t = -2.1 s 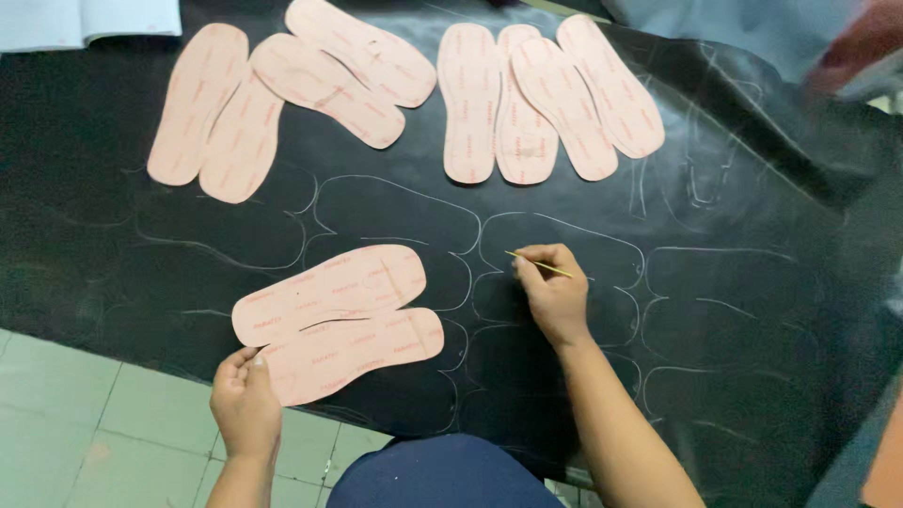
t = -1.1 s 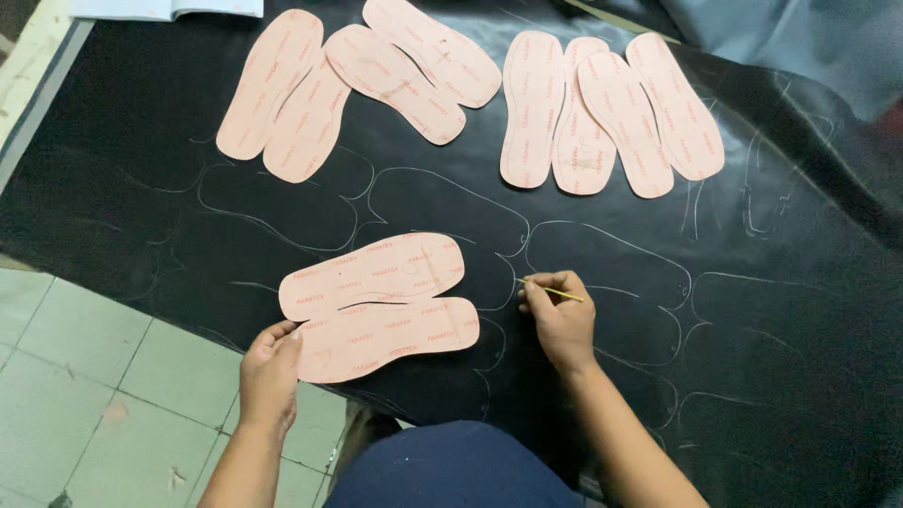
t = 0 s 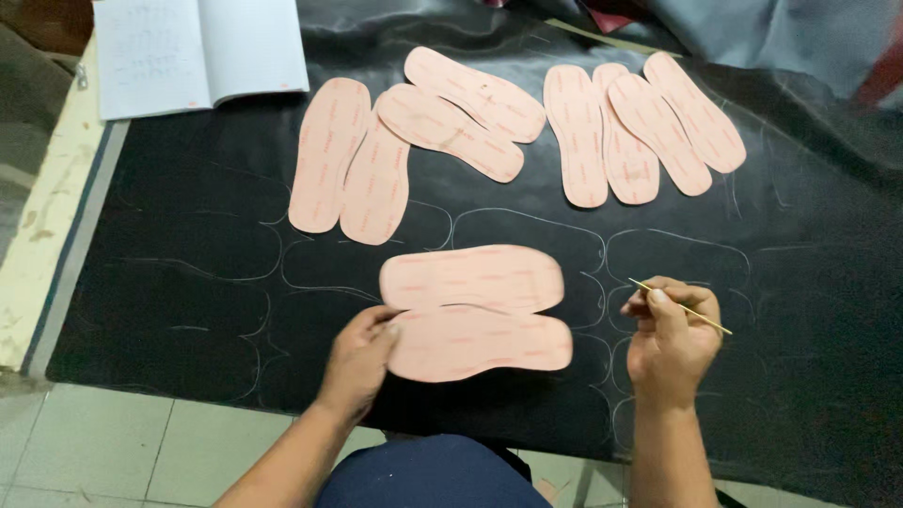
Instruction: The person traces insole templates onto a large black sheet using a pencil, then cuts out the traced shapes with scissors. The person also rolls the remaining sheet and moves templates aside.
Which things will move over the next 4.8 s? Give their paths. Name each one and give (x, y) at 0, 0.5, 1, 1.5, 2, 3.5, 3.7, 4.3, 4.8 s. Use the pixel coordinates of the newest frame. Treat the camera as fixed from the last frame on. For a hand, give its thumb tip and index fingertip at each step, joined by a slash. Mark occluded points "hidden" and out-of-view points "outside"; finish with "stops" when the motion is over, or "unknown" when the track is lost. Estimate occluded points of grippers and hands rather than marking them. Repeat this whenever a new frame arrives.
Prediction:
thin yellow pencil: (681, 306) (488, 254) (476, 244) (482, 292) (476, 305) (451, 302) (398, 262) (330, 210) (328, 242)
pink paired insole template: (476, 312) (620, 292) stops
left hand: (395, 329)/(404, 313) (351, 315)/(342, 280) (284, 317)/(269, 276) (283, 317)/(270, 277) (283, 320)/(270, 278) (359, 278)/(363, 235) (210, 264)/(205, 232) (177, 271)/(167, 238) (178, 270)/(168, 235)
right hand: (658, 296)/(670, 293) (470, 251)/(472, 249) (460, 240)/(462, 239) (463, 286)/(466, 286) (458, 299)/(458, 295) (432, 297)/(436, 300) (377, 263)/(380, 261) (309, 210)/(314, 208) (308, 245)/(313, 241)

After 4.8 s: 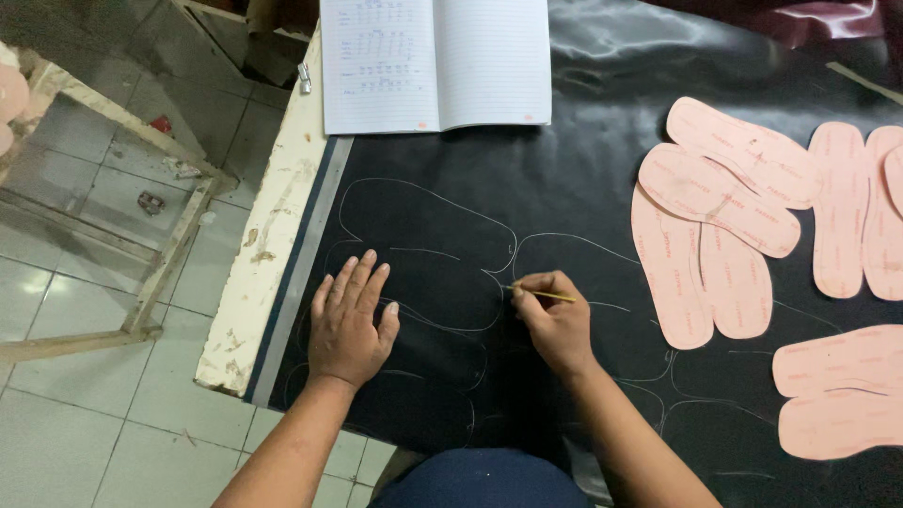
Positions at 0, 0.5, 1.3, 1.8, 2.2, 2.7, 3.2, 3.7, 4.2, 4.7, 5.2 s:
thin yellow pencil: (542, 294) (532, 318) (786, 337) (764, 316) (777, 239) (850, 283) outside hidden hidden hidden hidden
pink paired insole template: (895, 181) (895, 181) (895, 181) (895, 181) (895, 181) outside (873, 235) (658, 355) (562, 388) (606, 371) (530, 231)
open lined notebook: (436, 61) (436, 61) (436, 61) (436, 61) (436, 61) (436, 61) (436, 61) (423, 22) (699, 127) (714, 162) (714, 162)
left hand: (393, 305)/(383, 266) (394, 307)/(384, 266) (369, 308)/(354, 269) (386, 284)/(373, 237) (382, 282)/(367, 234) (377, 266)/(370, 233) (409, 174)/(405, 167) (409, 40)/(424, 61) (677, 167)/(674, 187) (563, 208)/(582, 176) (408, 148)/(419, 135)
right hand: (519, 293)/(523, 289) (512, 316)/(512, 313) (743, 332)/(782, 323) (731, 313)/(762, 303) (747, 233)/(781, 236) outside outside (674, 375)/(677, 365) (640, 416)/(647, 402) (634, 440)/(647, 420) (544, 356)/(552, 317)

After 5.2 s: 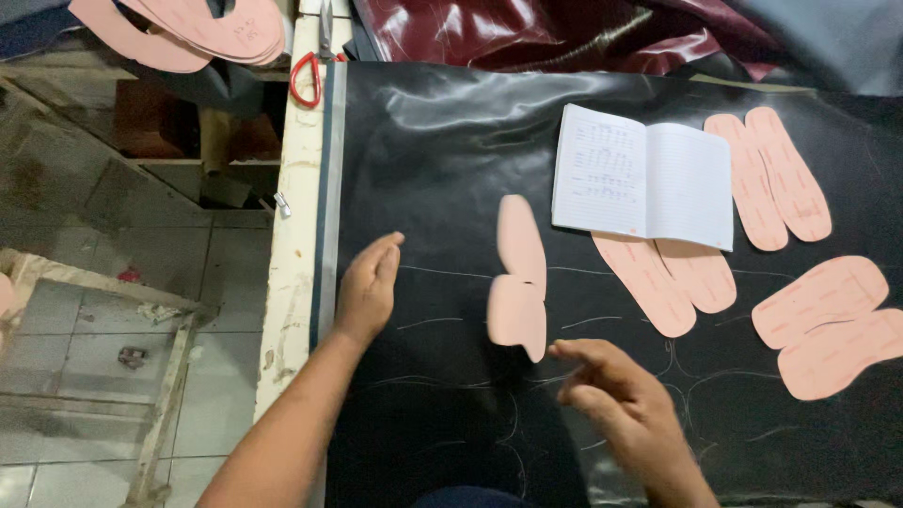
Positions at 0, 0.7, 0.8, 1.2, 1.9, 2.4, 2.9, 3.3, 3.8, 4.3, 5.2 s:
thin yellow pencil: hidden (536, 251) (526, 239) (522, 242) (520, 243) (518, 244) (516, 243) (489, 216) (426, 258) (359, 260) hidden
pink paired insole template: (518, 279) (447, 222) (431, 215) (424, 217) (422, 218) (422, 219) (421, 219) (421, 219) (424, 217) (432, 222) (411, 212)
left hand: (397, 245)/(400, 230) (354, 259)/(342, 231) (353, 259)/(343, 234) (354, 263)/(348, 244) (351, 264)/(344, 245) (358, 270)/(347, 246) (357, 271)/(347, 248) (458, 291)/(453, 264) (489, 301)/(480, 263) (494, 308)/(497, 282) (473, 294)/(462, 260)
right hand: (578, 389)/(570, 352) (515, 258)/(521, 251) (505, 250)/(516, 240) (499, 251)/(512, 241) (497, 253)/(512, 244) (497, 254)/(512, 246) (496, 252)/(509, 246) (476, 221)/(485, 217) (425, 254)/(428, 250) (354, 252)/(359, 254) (357, 161)/(361, 161)

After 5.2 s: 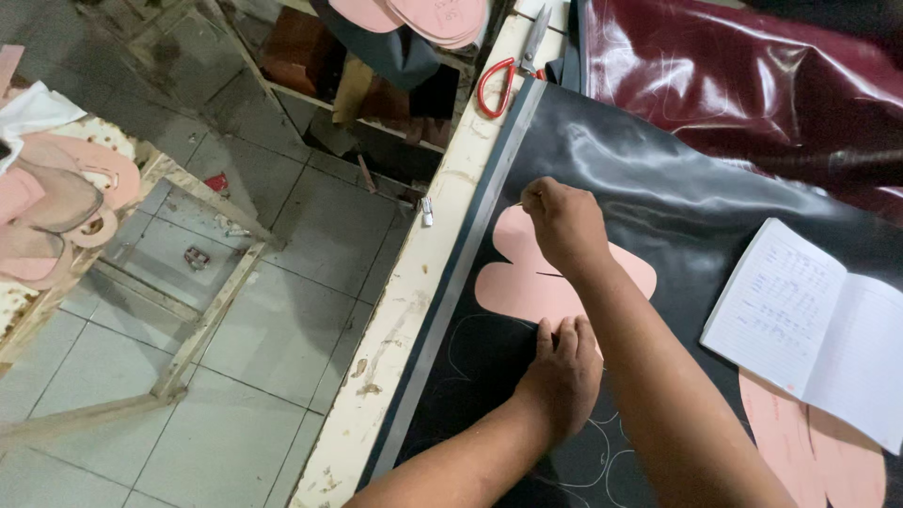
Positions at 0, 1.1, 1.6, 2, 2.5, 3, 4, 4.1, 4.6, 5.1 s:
thin yellow pencil: hidden (657, 332) (557, 337) (602, 301) (568, 282) (665, 340) (674, 370) (671, 378) (664, 382) (674, 336)
pink paired insole template: (562, 271) (552, 280) (555, 278) (555, 282) (556, 282) (554, 283) (898, 377) stops
left hand: (585, 378)/(585, 335) (591, 317)/(576, 326) (587, 274)/(582, 316) (565, 341)/(577, 335) (559, 339)/(579, 334) (566, 344)/(578, 335) (571, 351)/(578, 314) stops
right hand: (527, 196)/(529, 196) (662, 339)/(661, 334) (563, 342)/(565, 333) (615, 301)/(610, 295) (583, 285)/(582, 282) (655, 335)/(645, 336) (685, 369)/(668, 363) (663, 371)/(662, 366) (658, 373)/(655, 373) (669, 332)/(661, 317)

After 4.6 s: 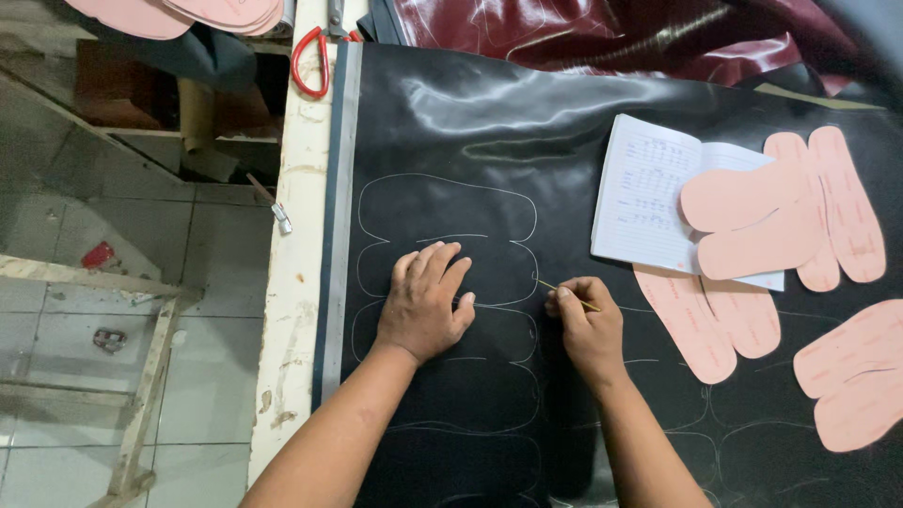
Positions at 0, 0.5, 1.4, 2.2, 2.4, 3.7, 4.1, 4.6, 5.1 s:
thin yellow pencil: (569, 295) (564, 250) (596, 329) (812, 460) hidden hidden hidden (815, 302) (859, 250)
pink paired insole template: (854, 374) (854, 374) (854, 374) (854, 374) (866, 373) (892, 355) (884, 367) outside outside
pink paired insole template: (708, 317) (708, 317) (708, 317) (708, 317) (708, 317) (708, 317) (708, 317) (829, 307) outside
left hand: (470, 297)/(466, 261) (470, 297)/(466, 262) (464, 295)/(463, 259) (489, 360)/(486, 308) (503, 420)/(498, 374) (615, 328)/(594, 316) (643, 299)/(609, 285) (660, 270)/(638, 260) (636, 261)/(616, 258)
right hand: (561, 289)/(559, 289) (557, 247)/(549, 236) (612, 311)/(584, 326) (780, 434)/(814, 441) (815, 406)/(873, 429) (830, 252)/(879, 230) (818, 278)/(842, 275) (789, 304)/(774, 297) (824, 234)/(850, 232)

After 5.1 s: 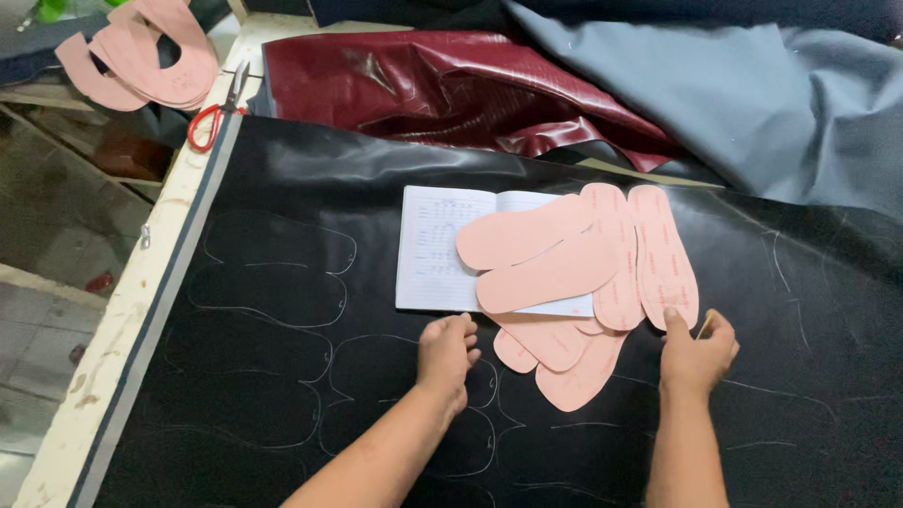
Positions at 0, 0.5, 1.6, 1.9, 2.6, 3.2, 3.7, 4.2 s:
thin yellow pencil: (704, 325) hidden (651, 328) (630, 315) (611, 383) hidden hidden (407, 223)
pink paired insole template: (576, 367) (576, 367) (576, 367) (618, 320) (573, 359) (561, 250) stops
pink paired insole template: (543, 336) (543, 336) (543, 336) (591, 329) (509, 332) (503, 215) stops
pink paired insole template: (639, 257) (654, 263) (481, 314) (480, 312) (481, 261) hidden hidden hidden
left hand: (469, 314)/(468, 313) (493, 274)/(462, 220) (449, 330)/(451, 320) (448, 325)/(451, 316) (452, 333)/(467, 320) (405, 293)/(378, 296) (374, 263)/(360, 258) (244, 177)/(236, 160)
right hand: (663, 305)/(702, 307) (689, 324)/(691, 321) (633, 325)/(622, 329) (606, 316)/(605, 327) (587, 374)/(590, 370) (554, 285)/(590, 275) (513, 293)/(514, 291) (384, 238)/(405, 209)

